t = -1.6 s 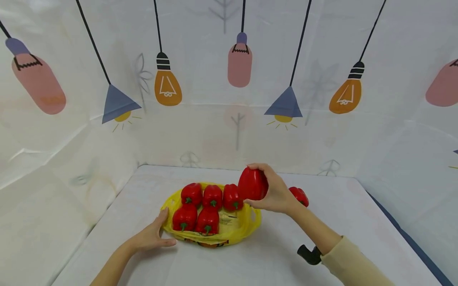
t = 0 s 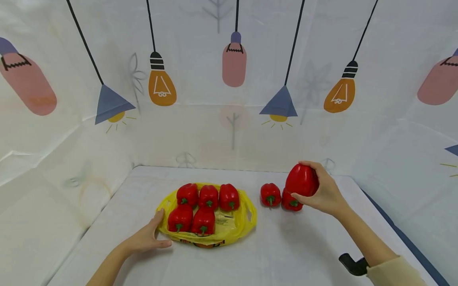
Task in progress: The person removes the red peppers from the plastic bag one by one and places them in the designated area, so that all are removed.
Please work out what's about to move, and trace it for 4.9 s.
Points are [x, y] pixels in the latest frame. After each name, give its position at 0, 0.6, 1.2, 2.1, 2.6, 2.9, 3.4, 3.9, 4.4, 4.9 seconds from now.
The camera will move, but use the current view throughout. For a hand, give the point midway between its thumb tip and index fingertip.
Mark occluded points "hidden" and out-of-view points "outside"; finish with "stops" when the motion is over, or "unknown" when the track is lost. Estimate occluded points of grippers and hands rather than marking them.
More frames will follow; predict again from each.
red bell pepper: [302, 181] [314, 185] [325, 185] [316, 199] [310, 200] stops
right hand: [300, 181] [313, 186] [325, 188] [315, 200] [310, 204] [312, 199] [313, 186] [296, 183] [279, 183] [262, 185]

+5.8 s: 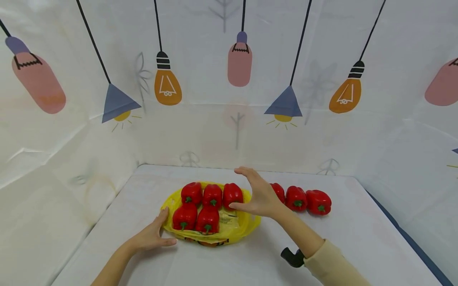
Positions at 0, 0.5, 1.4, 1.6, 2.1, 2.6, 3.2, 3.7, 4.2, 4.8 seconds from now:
red bell pepper: [208, 220] [208, 220] [208, 220] [208, 220] [206, 218] [204, 219] [206, 219] [213, 205] [222, 198] [235, 191]
right hand: [233, 190] [221, 193] [204, 202] [203, 207] [200, 216] [198, 222] [200, 222] [209, 206] [217, 199] [230, 192]

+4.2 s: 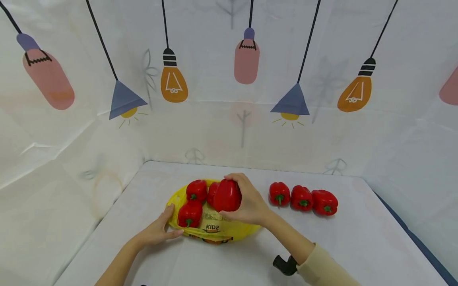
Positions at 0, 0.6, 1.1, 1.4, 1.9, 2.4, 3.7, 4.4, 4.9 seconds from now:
red bell pepper: [228, 196] [241, 189] [249, 187] [254, 186] [267, 188] [278, 190] [299, 196] [287, 212] [281, 217]
right hand: [223, 198] [236, 191] [245, 187] [250, 187] [263, 189] [275, 192] [295, 198] [285, 214] [278, 219]

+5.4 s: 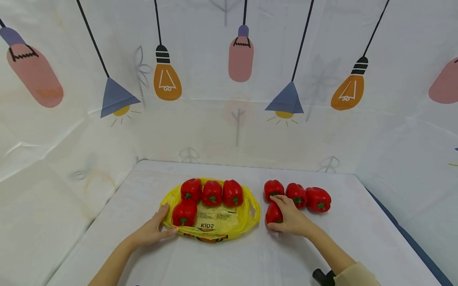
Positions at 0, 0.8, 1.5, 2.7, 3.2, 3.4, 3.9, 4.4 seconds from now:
right hand: [271, 215] [282, 196] [264, 191] [220, 191] [207, 192] [202, 194] [188, 194] [181, 192]

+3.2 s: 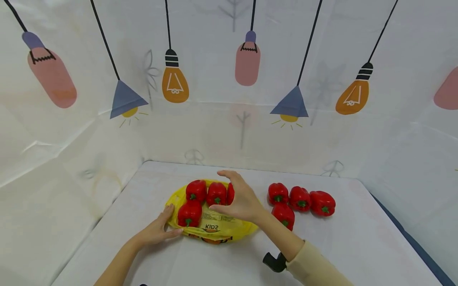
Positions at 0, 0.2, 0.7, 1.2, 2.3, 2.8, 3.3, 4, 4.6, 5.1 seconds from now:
red bell pepper: [190, 214] [190, 214] [190, 214] [190, 214] [187, 213] [189, 214] [205, 201] [233, 193] [237, 193] [251, 192]
right hand: [213, 192] [208, 194] [194, 194] [187, 192] [181, 213] [185, 215] [203, 199] [230, 192] [235, 195] [248, 193]

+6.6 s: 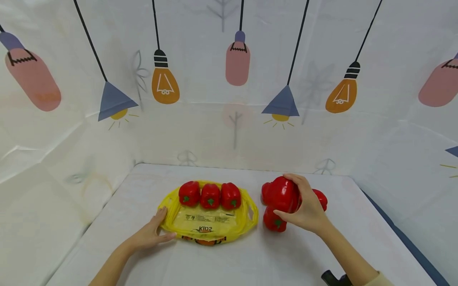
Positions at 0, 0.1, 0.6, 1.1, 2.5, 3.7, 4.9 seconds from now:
red bell pepper: [283, 195] [285, 195] [294, 197] [304, 198] [298, 217] stops
right hand: [281, 196] [283, 196] [295, 198] [304, 201] [296, 220] [280, 196] [240, 189]

